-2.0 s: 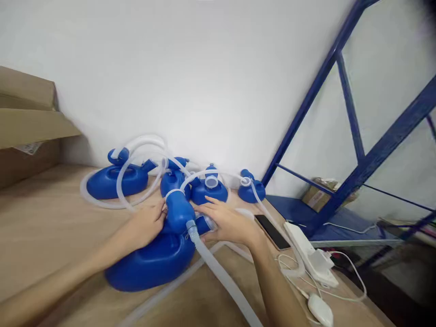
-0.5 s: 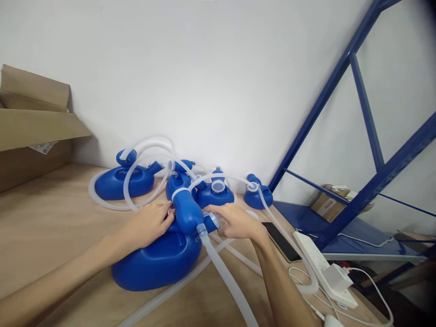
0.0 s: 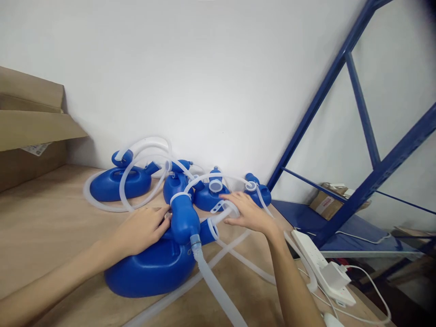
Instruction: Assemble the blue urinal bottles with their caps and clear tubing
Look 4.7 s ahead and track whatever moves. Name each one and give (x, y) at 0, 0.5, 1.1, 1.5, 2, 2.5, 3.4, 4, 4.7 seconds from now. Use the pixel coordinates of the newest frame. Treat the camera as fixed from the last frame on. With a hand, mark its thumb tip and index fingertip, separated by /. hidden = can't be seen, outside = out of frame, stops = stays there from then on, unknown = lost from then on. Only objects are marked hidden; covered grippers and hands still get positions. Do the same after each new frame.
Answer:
blue urinal bottle: (153, 267) (138, 245) (138, 246) (139, 245) (138, 245) (137, 247) (143, 253) (148, 257) (155, 252)
blue funnel cup: (184, 218) (167, 204) (168, 204) (168, 204) (167, 204) (165, 207) (177, 209) (176, 203) (182, 206)
clear corrugated tube with connector cap: (218, 291) (201, 285) (184, 285) (184, 285) (184, 285) (184, 285) (216, 285) (216, 283) (218, 286)
white sealing ring: (213, 229) (213, 229) (213, 229) (194, 215) (194, 216) (201, 209) hidden hidden hidden
translucent cup lid: (180, 196) (180, 196) (180, 196) (180, 196) (180, 196) (180, 196) (166, 190) (163, 186) (166, 179)
left hand: (172, 213)/(170, 219) (158, 201)/(160, 203) (158, 200)/(162, 201) (158, 201)/(162, 199) (158, 201)/(162, 199) (154, 202)/(163, 193) unknown
right hand: (225, 219)/(217, 198) (241, 201)/(261, 179) (246, 209)/(242, 195) (189, 219)/(197, 224) (189, 209)/(199, 220) (201, 200)/(211, 212) (179, 230)/(186, 197) (183, 219)/(185, 196) (173, 231)/(190, 180)

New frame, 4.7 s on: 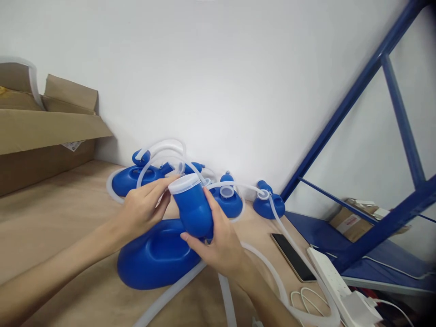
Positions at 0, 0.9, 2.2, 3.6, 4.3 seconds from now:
blue funnel cup: (194, 210) (231, 202) (261, 220) (261, 182) (232, 197)
clear corrugated tube with connector cap: (227, 298) (299, 309) (319, 318) (270, 295) (284, 291)
translucent cup lid: (184, 183) hidden (243, 203) hidden hidden
left hand: (170, 194)/(179, 176) (221, 175)/(222, 182) (257, 214)/(238, 214) (259, 215)/(247, 224) (247, 193)/(233, 161)
right hand: (185, 234)/(204, 186) (245, 219)/(235, 190) (267, 245)/(255, 206) (271, 182)/(244, 183) (233, 205)/(241, 176)

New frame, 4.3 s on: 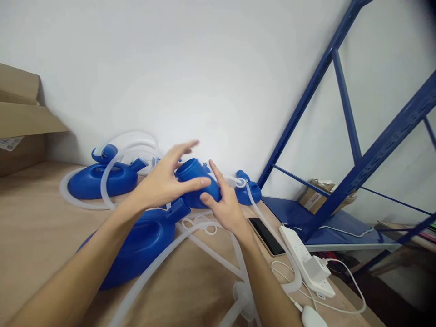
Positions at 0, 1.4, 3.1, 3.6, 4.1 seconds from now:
blue urinal bottle: (136, 245) (136, 245) (57, 273) (8, 201) outside
blue funnel cup: (198, 183) (174, 179) (90, 204) outside (1, 151)
clear corrugated tube with connector cap: (241, 263) (231, 270) (109, 288) stops
left hand: (209, 176)/(198, 147) (171, 148)/(170, 160) (38, 248)/(36, 206) (13, 180)/(14, 169) (107, 165)/(97, 166)
right hand: (199, 191)/(210, 163) (184, 199)/(189, 169) (170, 213)/(175, 195) (165, 233)/(160, 219) (164, 239)/(158, 226)

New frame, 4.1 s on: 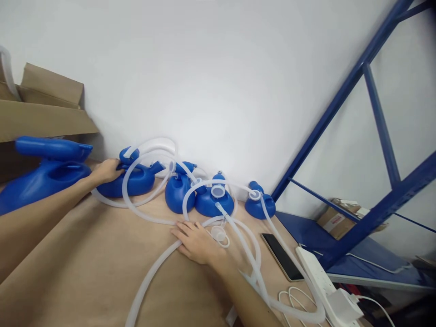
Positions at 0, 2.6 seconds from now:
clear corrugated tube with connector cap: (156, 142) (193, 217)
right hand: (177, 246)/(171, 231) (172, 207)/(168, 189)

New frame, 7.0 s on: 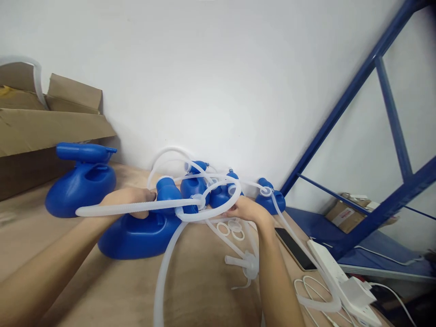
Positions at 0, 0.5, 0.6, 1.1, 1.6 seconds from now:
blue urinal bottle: hidden hidden (130, 245) (130, 249) (136, 253)
clear corrugated tube with connector cap: (146, 206) (143, 193) (141, 187) (137, 189) (143, 190)

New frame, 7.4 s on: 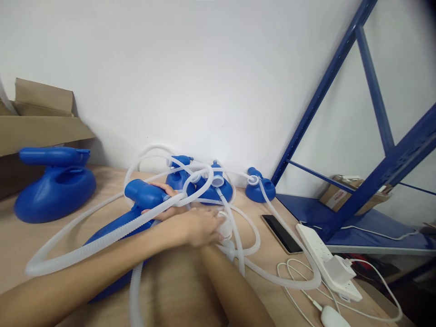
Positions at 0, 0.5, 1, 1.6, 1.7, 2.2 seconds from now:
blue urinal bottle: hidden (116, 258) (124, 256) (127, 238) (125, 233) hidden
blue funnel cup: hidden (145, 195) (153, 193) (158, 188) (154, 187) hidden
clear corrugated tube with connector cap: hidden (120, 239) (126, 237) (143, 243) (138, 238) hidden
left hand: (225, 241)/(227, 225) (133, 182)/(135, 179) (138, 227)/(149, 184) (148, 211)/(152, 176) (143, 205)/(148, 174) unknown

